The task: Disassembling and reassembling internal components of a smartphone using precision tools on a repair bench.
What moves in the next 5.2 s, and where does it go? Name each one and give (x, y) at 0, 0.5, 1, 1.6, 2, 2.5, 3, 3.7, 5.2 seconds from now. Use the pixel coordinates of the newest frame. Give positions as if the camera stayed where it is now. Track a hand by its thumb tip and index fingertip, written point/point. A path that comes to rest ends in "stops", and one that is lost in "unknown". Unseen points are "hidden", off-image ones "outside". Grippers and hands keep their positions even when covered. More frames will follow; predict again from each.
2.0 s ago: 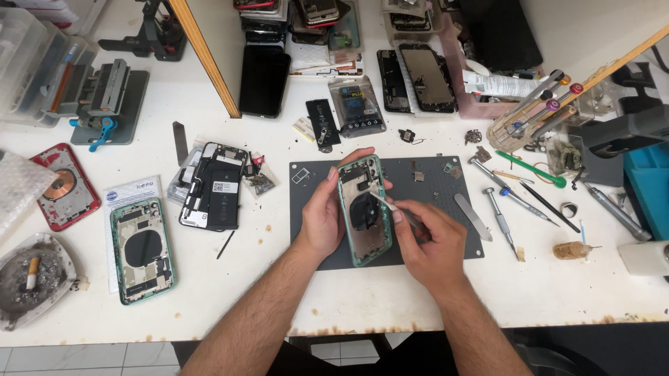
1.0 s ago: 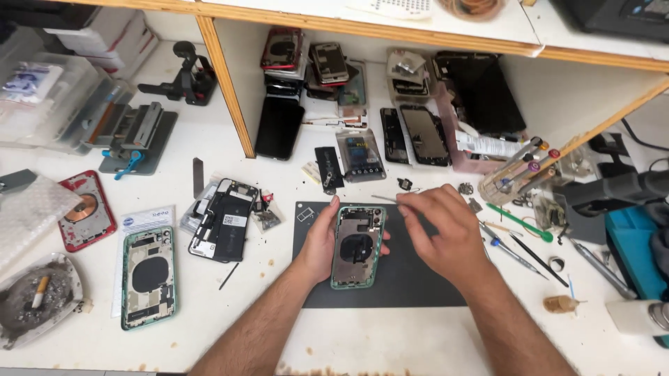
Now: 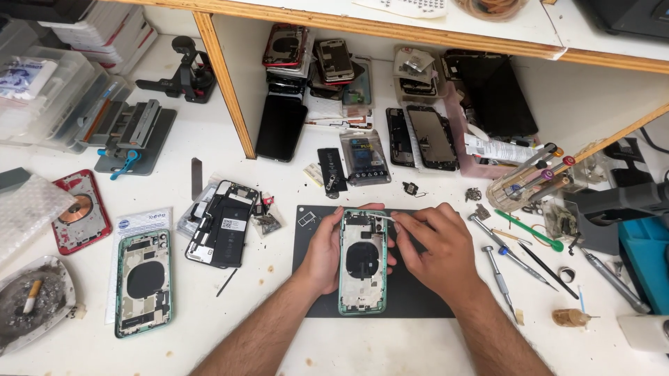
metal tweezers: (391, 218) (390, 218) (393, 223) (396, 223) (405, 223) (395, 236) (400, 234) (394, 247) (381, 280)
left hand: (343, 212)/(386, 205) (344, 211)/(388, 209) (348, 211)/(390, 213) (347, 212)/(389, 212) (342, 212)/(383, 204) (352, 238)/(378, 202) (354, 243)/(383, 206) (356, 247)/(388, 209) (344, 238)/(388, 215)
right hand: (400, 223)/(392, 215) (400, 223)/(392, 217) (403, 225)/(397, 221) (403, 224)/(398, 221) (406, 223)/(400, 217) (377, 241)/(381, 228) (380, 244)/(382, 237) (379, 249)/(379, 232) (376, 258)/(374, 242)

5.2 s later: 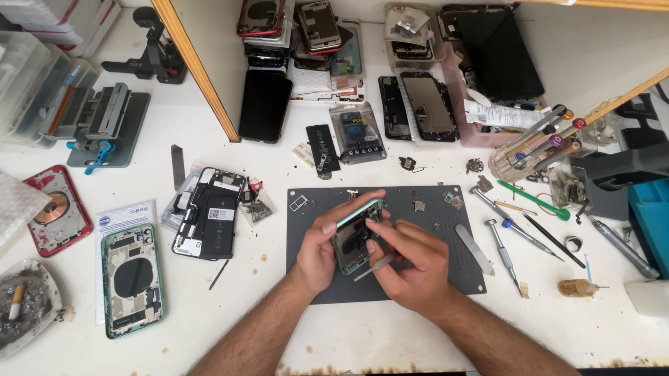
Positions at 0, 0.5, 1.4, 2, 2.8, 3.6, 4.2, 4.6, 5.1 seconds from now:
green phone back housing: (358, 237) (357, 242) (352, 244) (343, 230) (339, 228) (335, 227) (337, 226) (339, 226) (334, 229)
metal tweezers: (377, 265) (377, 248) (393, 195) (372, 212) (371, 216) (367, 217) (368, 216) (374, 215) (373, 212)
left hand: (334, 225)/(382, 195) (334, 204)/(375, 192) (367, 218)/(376, 205) (334, 198)/(335, 194) (330, 196)/(348, 192) (329, 195)/(344, 187) (330, 195)/(344, 188) (331, 197)/(335, 194) (341, 194)/(345, 196)
right hand: (371, 242)/(368, 225) (383, 241)/(371, 211) (403, 208)/(395, 189) (386, 221)/(379, 208) (375, 225)/(370, 210) (370, 227)/(363, 211) (375, 225)/(366, 213) (379, 221)/(373, 211) (380, 216)/(369, 206)

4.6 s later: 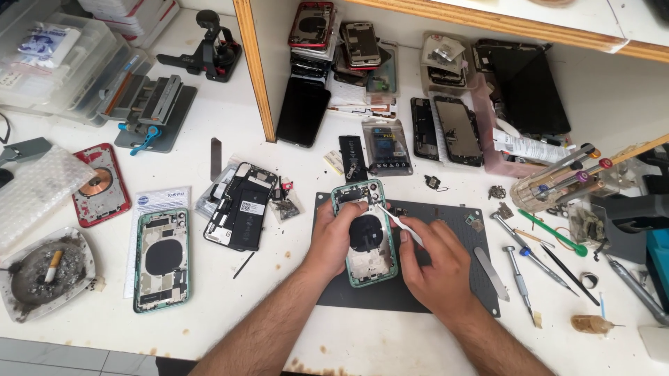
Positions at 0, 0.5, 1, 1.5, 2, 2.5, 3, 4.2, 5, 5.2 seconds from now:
left hand: (362, 204)/(365, 202) (375, 202)/(377, 204) (388, 204)/(388, 205) (390, 204)/(389, 204) (388, 206)/(388, 206) (390, 210)/(390, 210) (394, 211)/(392, 213) (391, 206)/(388, 205) (393, 211)/(391, 211) (394, 214)/(392, 211)
right hand: (408, 231)/(402, 221) (408, 227)/(399, 216) (415, 223)/(406, 212) (418, 224)/(410, 213) (421, 218)/(409, 209) (419, 217)/(409, 210) (423, 220)/(414, 211) (419, 218)/(409, 209) stops

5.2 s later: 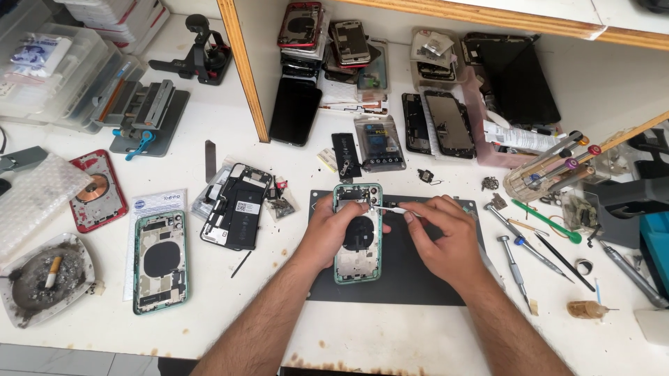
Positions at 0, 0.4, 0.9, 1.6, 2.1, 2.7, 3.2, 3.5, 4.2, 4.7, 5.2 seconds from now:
metal tweezers: (399, 211) (398, 210) (398, 209) (399, 209) (401, 206) (387, 211) (385, 213) (384, 212) (388, 218) (389, 217) (389, 225)
left hand: (384, 207)/(383, 205) (385, 205)/(384, 202) (383, 204)/(384, 203) (376, 216)/(377, 186) (365, 205)/(369, 185) (350, 198)/(352, 188) (354, 198)/(357, 190) (355, 197)/(358, 192) (363, 194)/(360, 193) (366, 203)/(380, 188) (325, 190)/(377, 187)
right hand: (408, 214)/(400, 205) (408, 212)/(401, 204) (408, 210)/(399, 202) (410, 210)/(403, 201) (409, 210)/(403, 203) (398, 221)/(395, 210) (394, 223)/(392, 211) (396, 221)/(391, 210) (388, 223)/(385, 209) (395, 227)/(392, 211) (389, 233)/(391, 221)

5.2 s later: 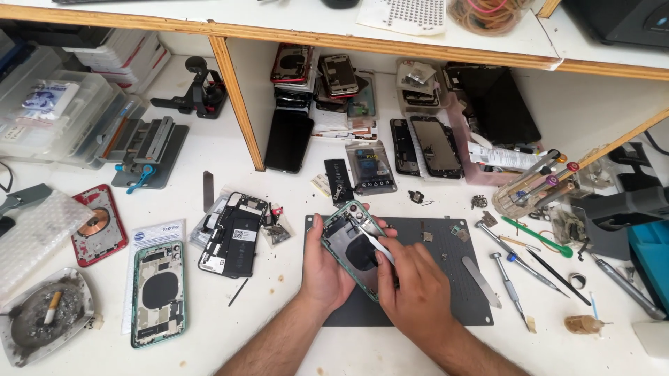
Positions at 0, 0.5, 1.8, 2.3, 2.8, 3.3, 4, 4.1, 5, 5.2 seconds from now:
metal tweezers: (380, 247) (380, 247) (379, 253) (378, 251) (376, 249) (378, 250) (379, 251) (379, 251) (377, 244) (398, 232)
left hand: (318, 215)/(368, 210) (324, 225)/(370, 213) (323, 234)/(368, 219) (323, 234)/(367, 219) (322, 233)/(366, 218) (323, 232)/(366, 218) (325, 233)/(367, 219) (325, 232)/(367, 219) (307, 220)/(356, 203) (307, 215)/(350, 195)
right hand: (381, 254)/(382, 242) (382, 256)/(382, 241) (381, 262)/(381, 247) (382, 261)/(381, 247) (382, 261)/(380, 243) (383, 260)/(381, 244) (382, 259)/(382, 246) (382, 260)/(381, 245) (383, 256)/(382, 243) (408, 249)/(407, 262)

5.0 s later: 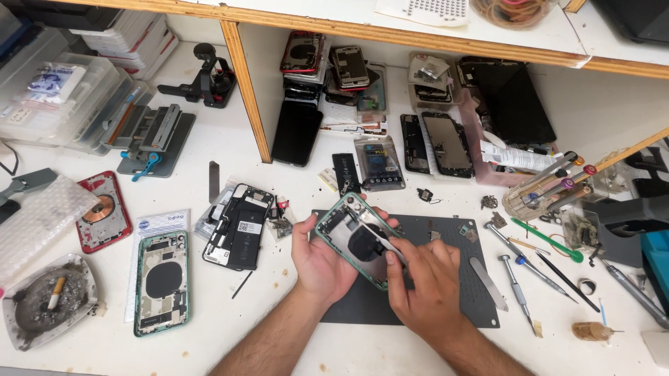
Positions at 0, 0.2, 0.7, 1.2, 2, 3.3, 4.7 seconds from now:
green phone back housing: (361, 240) (361, 238) (383, 231) (392, 242) (382, 229) (374, 248) (365, 258)
metal tweezers: (385, 241) (406, 230) (422, 226) (421, 223) (426, 228) hidden (405, 237)
left hand: (314, 215)/(365, 199) (314, 210)/(358, 191) (356, 224)/(355, 183) (356, 217)/(357, 190) (376, 243)/(359, 207) (357, 247)/(366, 206) (351, 219)/(375, 227)
right hand: (391, 254)/(390, 241) (416, 248)/(414, 261) (404, 263)/(420, 249) (412, 267)/(420, 251) (391, 268)/(419, 253) (354, 289)/(404, 272) (409, 247)/(400, 232)

